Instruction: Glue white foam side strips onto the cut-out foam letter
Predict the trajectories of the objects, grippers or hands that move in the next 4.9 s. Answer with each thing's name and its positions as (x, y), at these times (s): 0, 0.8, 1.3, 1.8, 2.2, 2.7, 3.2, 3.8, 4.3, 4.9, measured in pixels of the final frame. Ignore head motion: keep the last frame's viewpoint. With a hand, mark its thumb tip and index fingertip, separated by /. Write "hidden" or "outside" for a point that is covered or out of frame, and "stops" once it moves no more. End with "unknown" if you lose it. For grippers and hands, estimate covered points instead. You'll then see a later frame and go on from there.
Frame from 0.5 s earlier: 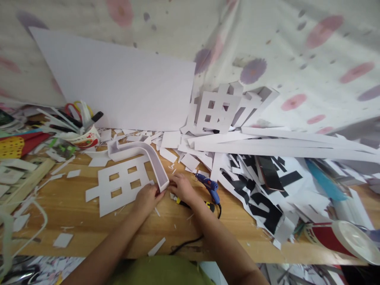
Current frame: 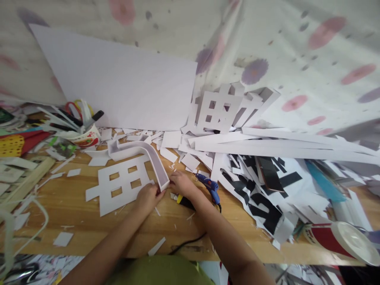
cut-out white foam letter with side walls: (128, 170) (127, 173) (126, 172) (126, 172) (126, 171) (127, 172) (126, 172) (121, 171) (120, 172) (128, 163)
left hand: (163, 190)/(158, 193) (164, 191)/(159, 194) (154, 180)/(152, 188) (165, 190)/(163, 186) (165, 187)/(162, 188) (165, 190)/(163, 183) (151, 180)/(149, 191) (158, 179)/(156, 187) (151, 176)/(153, 186) (146, 172)/(157, 181)
right hand: (168, 184)/(169, 185) (171, 183)/(167, 182) (166, 179)/(163, 178) (168, 178)/(164, 181) (169, 179)/(164, 180) (171, 179)/(164, 177) (171, 183)/(166, 184) (164, 186)/(163, 185) (163, 185)/(163, 180) (164, 186)/(166, 167)

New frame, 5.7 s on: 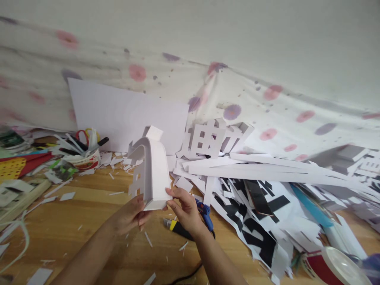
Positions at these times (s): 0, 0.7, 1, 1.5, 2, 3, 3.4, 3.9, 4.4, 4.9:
cut-out white foam letter with side walls: (142, 170) (139, 167) (139, 168) (137, 167) (132, 179) (129, 186) stops
left hand: (146, 202)/(160, 205) (147, 207)/(156, 208) (148, 210)/(153, 212) (148, 208)/(154, 209) (155, 192)/(155, 205) (163, 188)/(164, 198) (158, 199)/(160, 186) (162, 194)/(173, 189) (162, 195)/(174, 189) (167, 198)/(170, 183)
right hand: (168, 203)/(166, 191) (168, 204)/(164, 192) (168, 206)/(164, 195) (168, 203)/(165, 194) (166, 198)/(165, 187) (160, 202)/(166, 191) (163, 200)/(167, 193) (162, 196)/(168, 193) (162, 197)/(168, 193) (167, 200)/(167, 195)

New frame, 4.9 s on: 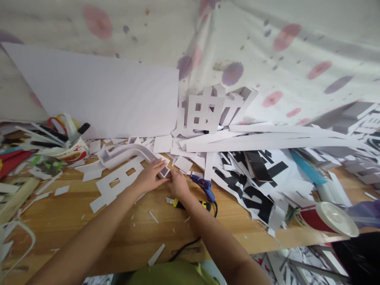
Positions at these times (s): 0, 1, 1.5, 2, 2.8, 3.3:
cut-out white foam letter with side walls: (124, 170) (124, 172) (126, 174) (116, 180) (117, 175) (117, 175)
left hand: (167, 179)/(168, 164) (159, 173)/(162, 165) (156, 185)/(149, 186) (157, 186)/(152, 191) (158, 179)/(155, 187) (160, 186)/(158, 183)
right hand: (168, 180)/(167, 176) (175, 181)/(171, 170) (172, 176)/(168, 175) (163, 181)/(162, 180) (162, 170)/(162, 171) (161, 174)/(159, 168)

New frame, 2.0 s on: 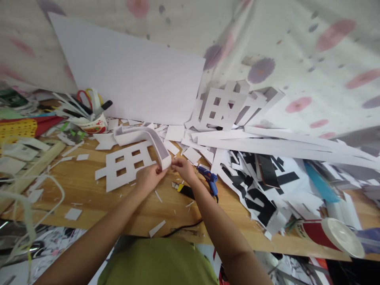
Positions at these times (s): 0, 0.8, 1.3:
left hand: (166, 170)/(160, 173) (168, 162)/(164, 170) (168, 170)/(167, 167)
right hand: (171, 166)/(171, 165) (174, 155)/(173, 157) (171, 160)/(170, 154)

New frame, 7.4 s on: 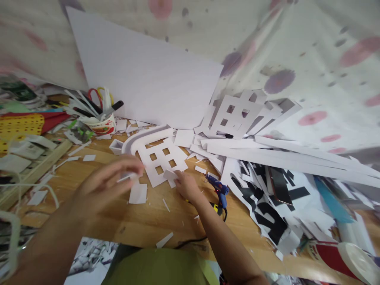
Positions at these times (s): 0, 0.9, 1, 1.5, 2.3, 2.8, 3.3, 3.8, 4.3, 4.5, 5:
wide white foam strip: (170, 176) (169, 180) (166, 183) (158, 185) (157, 190) (161, 188) (167, 162) (166, 160) (166, 163) stops
small narrow white foam strip: (201, 169) (201, 169) (201, 169) (201, 169) (201, 169) (201, 169) (196, 164) (192, 157) (154, 182) stops
right hand: (176, 180)/(172, 174) (173, 186)/(171, 179) (171, 190)/(167, 182) (164, 192)/(159, 183) (165, 200)/(161, 196) (169, 193)/(167, 193) (197, 168)/(195, 162) (193, 160)/(191, 160) (160, 187)/(154, 186) (160, 187)/(153, 187) (157, 185)/(152, 186)

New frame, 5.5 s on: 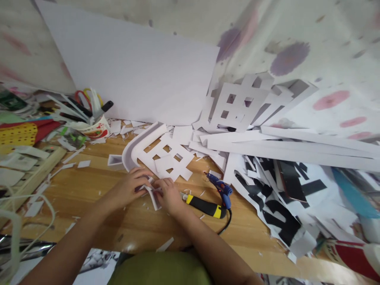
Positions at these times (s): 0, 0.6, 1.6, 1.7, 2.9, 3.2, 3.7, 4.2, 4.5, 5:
long white foam strip: (198, 147) (198, 147) (198, 147) (198, 147) (198, 147) (198, 147) (198, 147) (200, 148) (189, 146) (178, 162)
left hand: (147, 186)/(150, 188) (147, 186)/(150, 188) (145, 187)/(148, 188) (146, 187)/(148, 188) (145, 193)/(150, 190) (149, 190)/(150, 191) (157, 169)/(156, 172) (170, 153)/(170, 155) (173, 158)/(169, 136) (179, 176)/(175, 174)
right hand: (157, 191)/(152, 187) (153, 191)/(148, 191) (161, 193)/(153, 187) (160, 193)/(153, 187) (219, 175)/(217, 175) (217, 170)/(216, 170) (213, 157)/(213, 153) (214, 157)/(213, 152) (202, 156)/(202, 161) (194, 150)/(191, 167)

